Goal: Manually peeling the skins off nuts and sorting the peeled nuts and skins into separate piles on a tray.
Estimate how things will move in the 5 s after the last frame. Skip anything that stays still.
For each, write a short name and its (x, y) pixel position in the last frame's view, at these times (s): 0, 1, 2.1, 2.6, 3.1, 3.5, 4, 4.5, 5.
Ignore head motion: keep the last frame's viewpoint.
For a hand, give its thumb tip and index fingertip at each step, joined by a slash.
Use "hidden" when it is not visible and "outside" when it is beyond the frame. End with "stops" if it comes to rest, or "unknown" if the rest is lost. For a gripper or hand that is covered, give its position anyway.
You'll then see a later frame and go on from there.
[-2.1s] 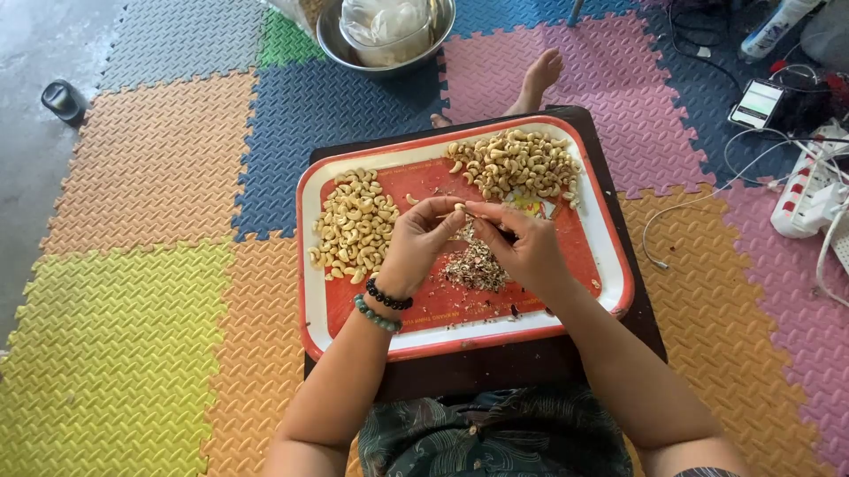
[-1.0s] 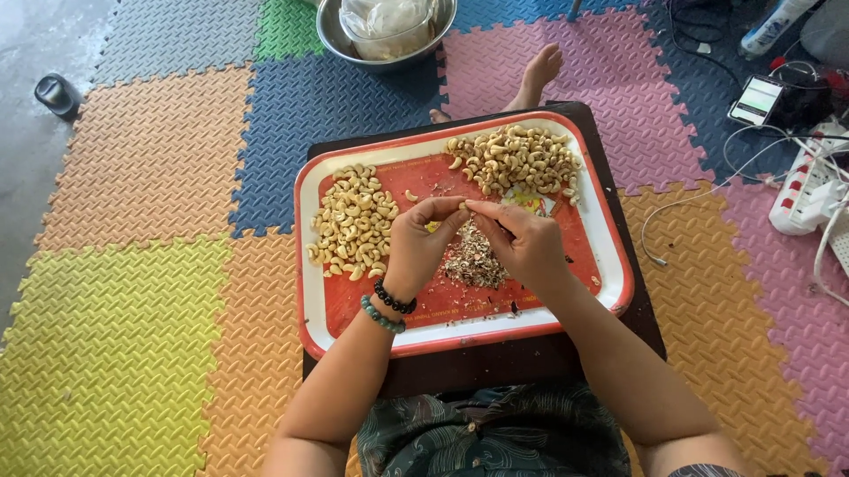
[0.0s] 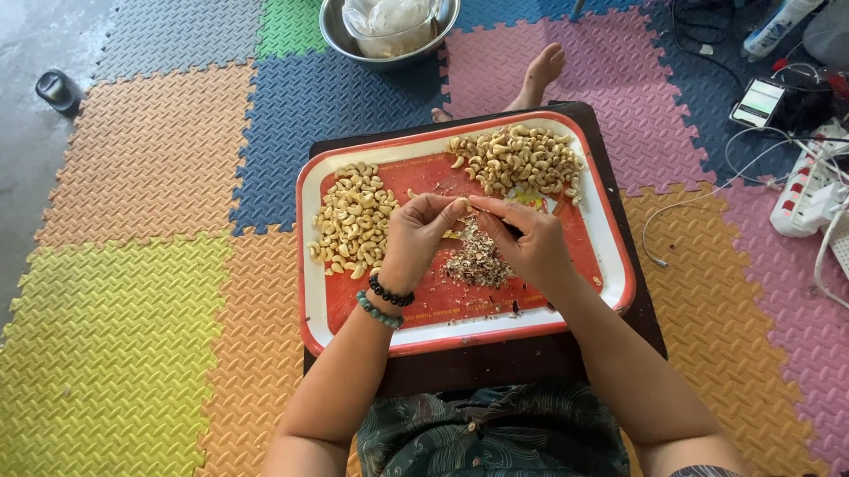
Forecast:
small dark peeling knife: (509, 227) (545, 207) (510, 227) (508, 232) (509, 225) (507, 229) (515, 222) stops
left hand: (458, 203)/(457, 204) (452, 170)/(459, 160) (454, 204)/(458, 189) (458, 205)/(467, 196) (453, 199)/(457, 194) (454, 201)/(456, 198) (462, 204)/(459, 195) (459, 201)/(460, 193) (460, 206)/(464, 201)
right hand: (480, 212)/(472, 197) (521, 183)/(516, 171) (478, 215)/(472, 193) (480, 211)/(468, 197) (478, 213)/(473, 192) (480, 208)/(471, 194) stops

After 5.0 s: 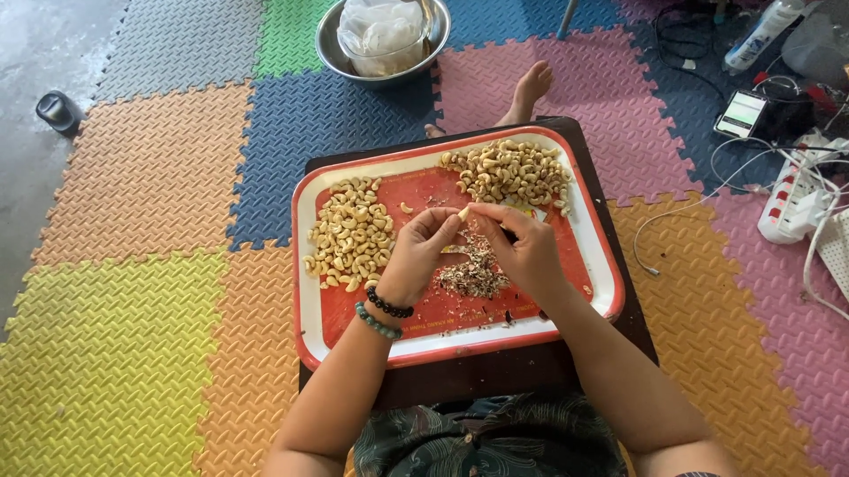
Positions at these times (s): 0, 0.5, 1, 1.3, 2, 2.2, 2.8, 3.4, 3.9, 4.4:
small dark peeling knife: (505, 232) (503, 232) (502, 238) (523, 220) (520, 218) (520, 217) (501, 236) stops
left hand: (455, 218)/(459, 213) (456, 213)/(465, 213) (462, 219)/(459, 214) (406, 209)/(400, 197) (443, 209)/(452, 191) (457, 201)/(463, 186) (455, 224)/(453, 200) (454, 223)/(450, 202) stops
right hand: (478, 216)/(470, 204) (475, 222)/(470, 204) (478, 215)/(470, 205) (500, 202)/(493, 189) (502, 200)/(494, 185) (500, 200)/(492, 183) (473, 228)/(468, 212) stops

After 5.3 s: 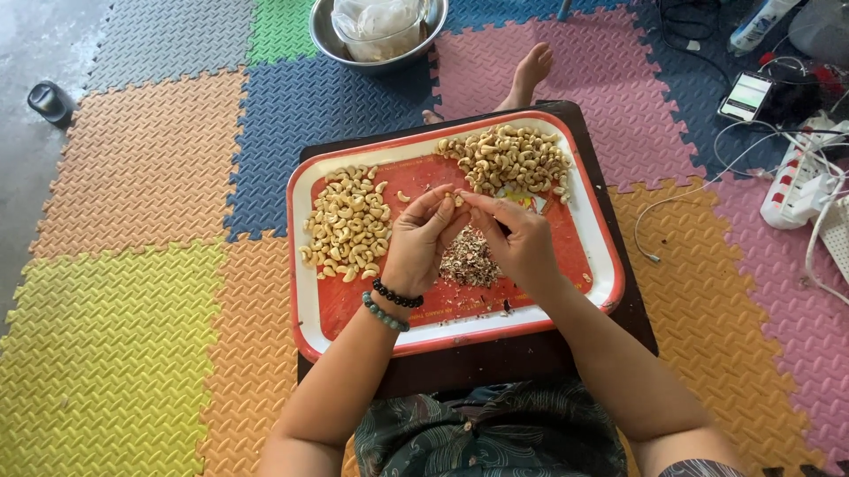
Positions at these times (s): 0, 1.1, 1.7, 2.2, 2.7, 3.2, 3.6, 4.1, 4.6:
left hand: (448, 200)/(450, 185) (454, 214)/(454, 193) (458, 215)/(456, 197) (464, 218)/(457, 200) (452, 208)/(455, 191) (451, 211)/(454, 194) stops

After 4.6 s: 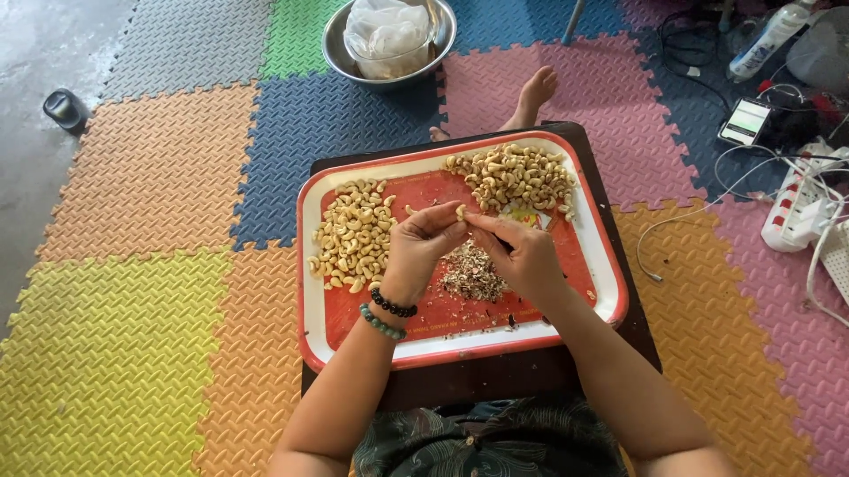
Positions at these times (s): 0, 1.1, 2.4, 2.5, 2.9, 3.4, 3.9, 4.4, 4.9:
small dark peeling knife: (503, 242) (537, 211) (502, 238) stops
left hand: (461, 228)/(454, 203) (432, 202)/(437, 190) (467, 224)/(463, 209) (467, 226)/(463, 212) (469, 228)/(461, 215) (470, 231)/(463, 211) (466, 230)/(461, 209) (466, 230)/(458, 215) (468, 229)/(459, 220)
right hand: (473, 229)/(464, 214) (519, 200)/(509, 183) (476, 223)/(469, 206) stops

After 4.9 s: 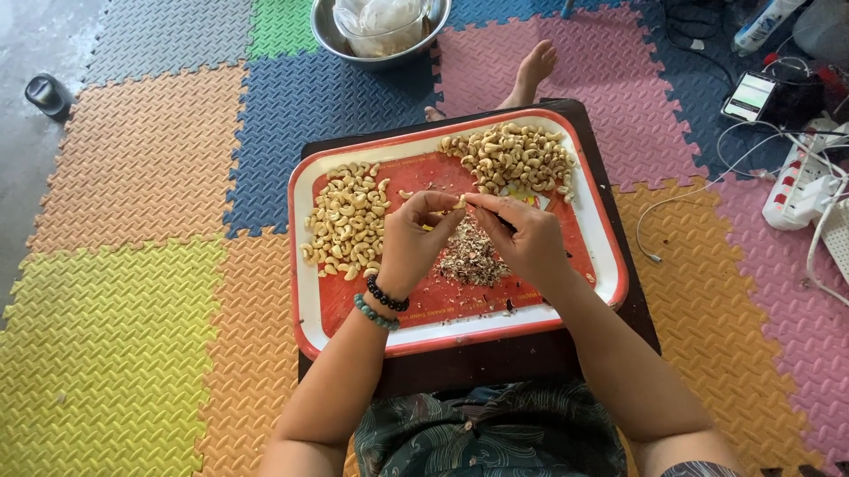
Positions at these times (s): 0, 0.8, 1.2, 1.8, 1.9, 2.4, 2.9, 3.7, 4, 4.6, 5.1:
small dark peeling knife: (504, 224) (508, 223) (504, 224) (512, 219) (506, 222) (525, 210) (531, 205) (531, 206) (530, 205) (536, 200) (510, 216)
left hand: (463, 215)/(454, 205) (458, 219)/(457, 209) (461, 213)/(454, 205) (459, 213)/(452, 204) (460, 212)/(452, 202) (394, 189)/(389, 175) (469, 218)/(475, 215) (408, 196)/(412, 180) (400, 210)/(396, 181) (465, 186)/(471, 186) (448, 196)/(451, 179)
right hand: (475, 207)/(467, 193) (481, 205)/(473, 194) (475, 208)/(466, 196) (483, 205)/(476, 190) (477, 209)/(471, 192) (500, 194)/(492, 178) (509, 185)/(502, 172) (508, 185)/(500, 172) (508, 183)/(500, 171) (515, 179)/(506, 168) (482, 202)/(474, 187)

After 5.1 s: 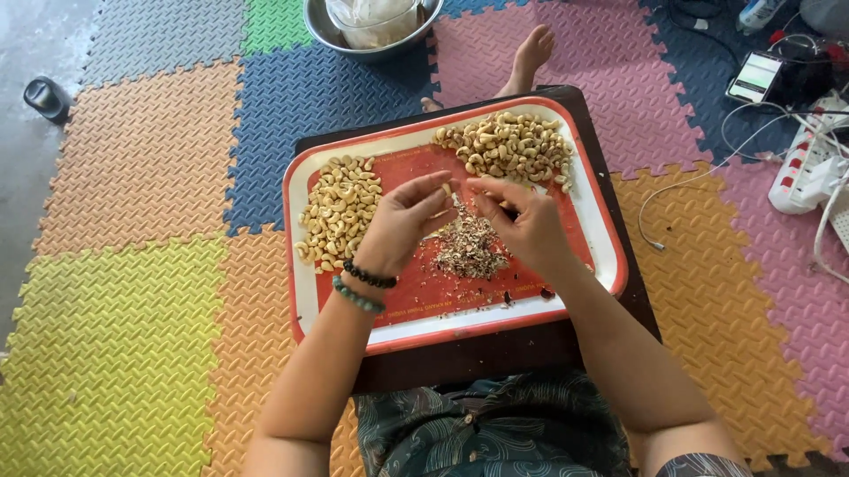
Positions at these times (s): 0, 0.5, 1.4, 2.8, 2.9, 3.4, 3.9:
small dark peeling knife: (507, 209) (493, 221) stops
cashew nut: (447, 189) (449, 203) (447, 204) (447, 204) (447, 203) (448, 206) (451, 209)
left hand: (444, 191)/(447, 174) (446, 211)/(446, 189) (452, 216)/(444, 195) (446, 213)/(444, 193) (446, 215)/(443, 195) (445, 214)/(445, 198) (449, 219)/(449, 204)
right hand: (477, 196)/(469, 181) (462, 213)/(457, 196) (461, 211)/(453, 201) (461, 218)/(454, 197) (459, 218)/(452, 198) (461, 215)/(453, 200) (464, 208)/(456, 198)

